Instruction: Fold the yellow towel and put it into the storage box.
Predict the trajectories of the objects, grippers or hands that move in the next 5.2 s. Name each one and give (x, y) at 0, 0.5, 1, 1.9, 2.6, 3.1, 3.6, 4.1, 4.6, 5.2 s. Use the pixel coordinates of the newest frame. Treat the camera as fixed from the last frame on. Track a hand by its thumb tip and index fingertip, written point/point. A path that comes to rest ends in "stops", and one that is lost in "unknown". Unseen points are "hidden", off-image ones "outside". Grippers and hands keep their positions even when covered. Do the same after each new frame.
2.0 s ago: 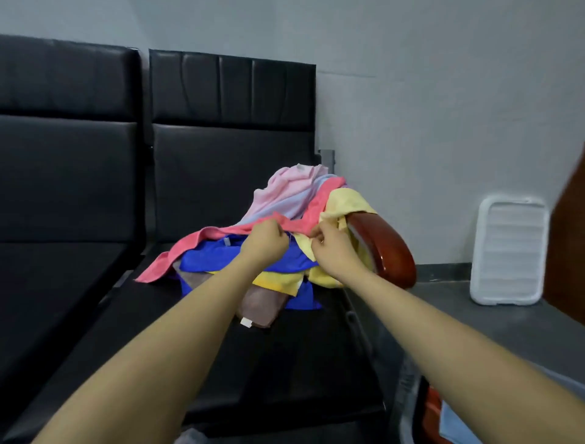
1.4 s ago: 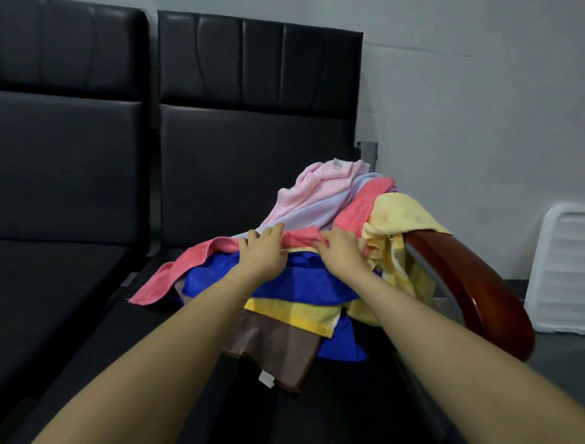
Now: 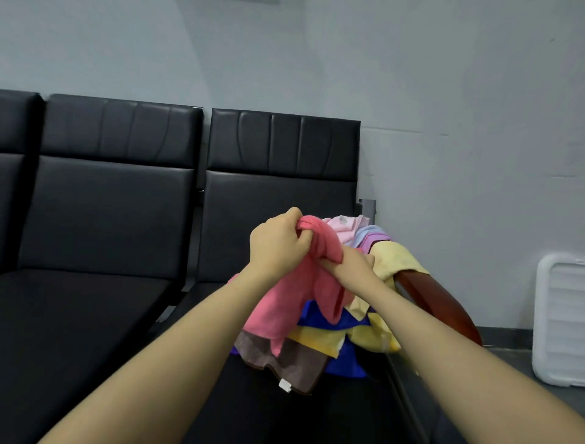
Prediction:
coral pink towel: (297, 284) (316, 279) (293, 391) (285, 368) (284, 358) (296, 370) (306, 362) (318, 368) (324, 363) (362, 337)
left hand: (304, 221)/(296, 224) (283, 220)/(284, 232) (247, 335)/(234, 341) (249, 349)/(256, 324) (257, 366)/(257, 358) (281, 323)/(268, 337) (277, 371)/(262, 374) (282, 338)/(274, 347) (318, 298)/(328, 298) (338, 288)/(332, 278)
right hand: (318, 257)/(322, 262) (342, 239)/(328, 233) (277, 347)/(307, 378) (307, 311)/(304, 327) (279, 369)/(280, 372) (330, 309)/(320, 308) (350, 342)/(355, 321) (359, 319)/(351, 315) (320, 306)/(320, 306) (369, 230)/(359, 232)

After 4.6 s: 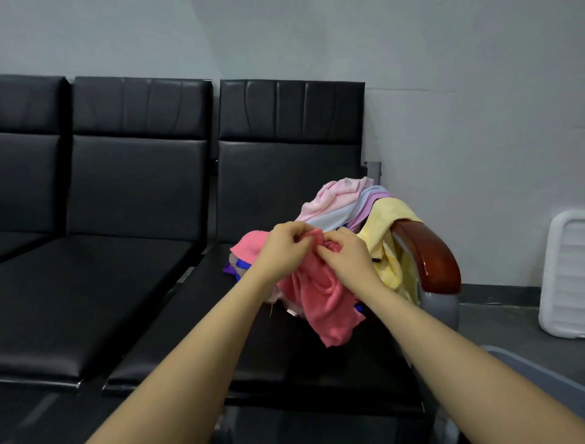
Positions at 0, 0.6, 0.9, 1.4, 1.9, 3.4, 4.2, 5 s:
coral pink towel: (315, 279) (344, 258) (350, 259) (350, 251) (336, 243) (328, 268) (321, 242) (313, 249)
left hand: (313, 234)/(322, 234) (329, 225)/(325, 217) (334, 239)/(334, 207) (321, 201)/(323, 200) (265, 144)/(272, 135) (245, 162)/(266, 140) (228, 138)/(236, 126) (237, 127)/(241, 124)
right hand: (316, 243)/(316, 244) (356, 174)/(348, 176) (367, 172)/(357, 176) (374, 168)/(365, 173) (403, 155)/(401, 143) (440, 143)/(422, 130) (448, 135)/(434, 130) (432, 144)/(421, 143)

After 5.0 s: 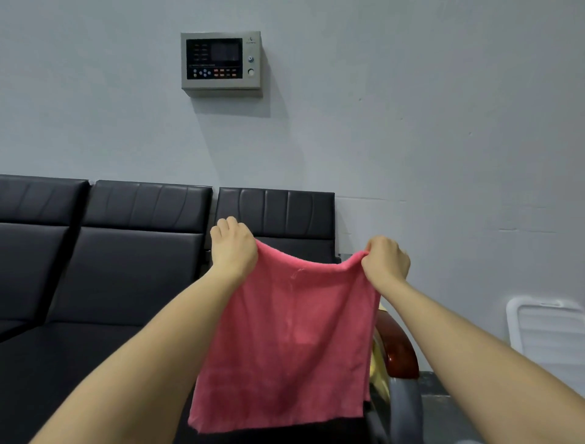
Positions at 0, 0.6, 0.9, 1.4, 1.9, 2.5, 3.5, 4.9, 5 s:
coral pink towel: (292, 339) (296, 329) (299, 334) (296, 301) (285, 367) (281, 431) (279, 434) (266, 431) (263, 430)
left hand: (236, 242)/(239, 239) (221, 260)/(227, 245) (226, 274)/(232, 269) (229, 255)/(234, 241) (208, 299)/(217, 311) (219, 385)/(212, 392) (205, 395)/(196, 393) (197, 403)/(198, 391) (203, 391)/(206, 372)
right hand: (376, 255)/(370, 253) (384, 258)/(380, 255) (378, 268)/(372, 270) (372, 255)/(364, 249) (369, 295)/(359, 300) (341, 374)/(330, 372) (337, 387)/(336, 375) (257, 432)/(256, 400) (254, 433)/(256, 398)

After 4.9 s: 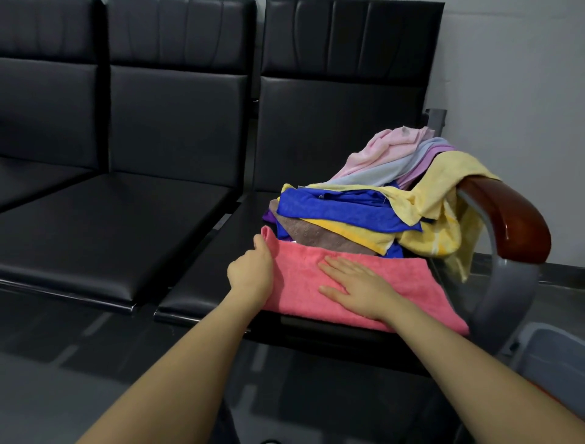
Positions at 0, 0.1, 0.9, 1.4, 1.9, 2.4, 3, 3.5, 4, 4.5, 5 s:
coral pink towel: (329, 288) (326, 288) (392, 297) (383, 291) (379, 288) (428, 247) outside outside outside outside outside
left hand: (256, 255)/(256, 244) (262, 245)/(264, 227) (394, 238)/(392, 232) (350, 268)/(323, 254) (355, 260)/(333, 248) (391, 211)/(368, 201) outside outside outside outside outside
right hand: (320, 288)/(318, 259) (317, 289)/(317, 258) (421, 246)/(413, 264) (398, 273)/(439, 275) (397, 269)/(412, 265) (448, 224)/(471, 210) outside outside outside outside outside

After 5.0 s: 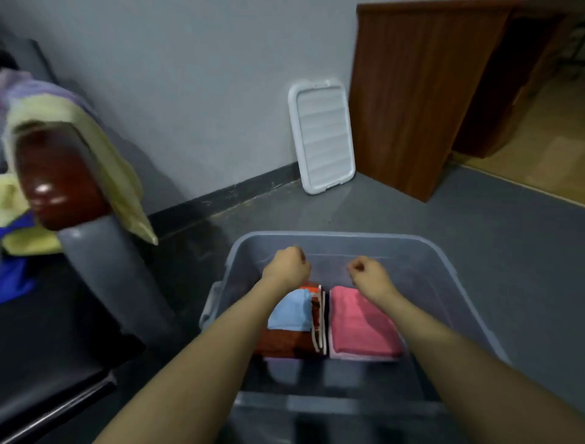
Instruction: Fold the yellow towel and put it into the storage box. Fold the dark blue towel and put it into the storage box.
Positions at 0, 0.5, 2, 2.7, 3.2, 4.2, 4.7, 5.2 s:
pale yellow towel: (78, 137) (78, 137) (92, 148) outside outside (66, 266) (75, 237) (80, 243)
left hand: (304, 262)/(301, 266) (53, 137)/(66, 154) outside outside outside outside outside outside
right hand: (354, 274)/(349, 278) (171, 159)/(152, 172) outside outside outside outside outside (12, 295)/(22, 286)

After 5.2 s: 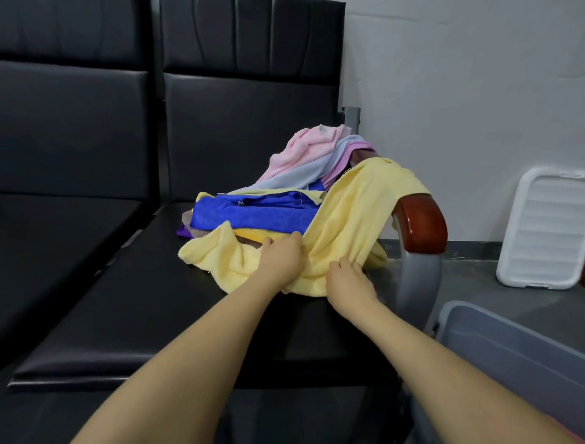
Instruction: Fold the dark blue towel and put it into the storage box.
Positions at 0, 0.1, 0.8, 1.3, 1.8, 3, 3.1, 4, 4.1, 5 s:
pale yellow towel: (324, 247) (325, 249) (324, 236) (328, 234) (322, 234) (295, 199) (299, 203) (280, 152) (277, 170) (268, 212)
left hand: (298, 241)/(296, 245) (307, 255)/(296, 256) (312, 250)/(313, 242) (313, 225)/(307, 244) (308, 222)/(300, 243) (204, 29)/(251, 20) (190, 19)/(216, 8) outside outside (134, 85)/(146, 80)
right hand: (333, 275)/(333, 270) (330, 279)/(325, 275) (333, 239)/(328, 236) (334, 242)/(328, 223) (334, 238)/(334, 238) (414, 24)/(393, 1) (428, 7)/outside outside outside (418, 85)/(395, 81)

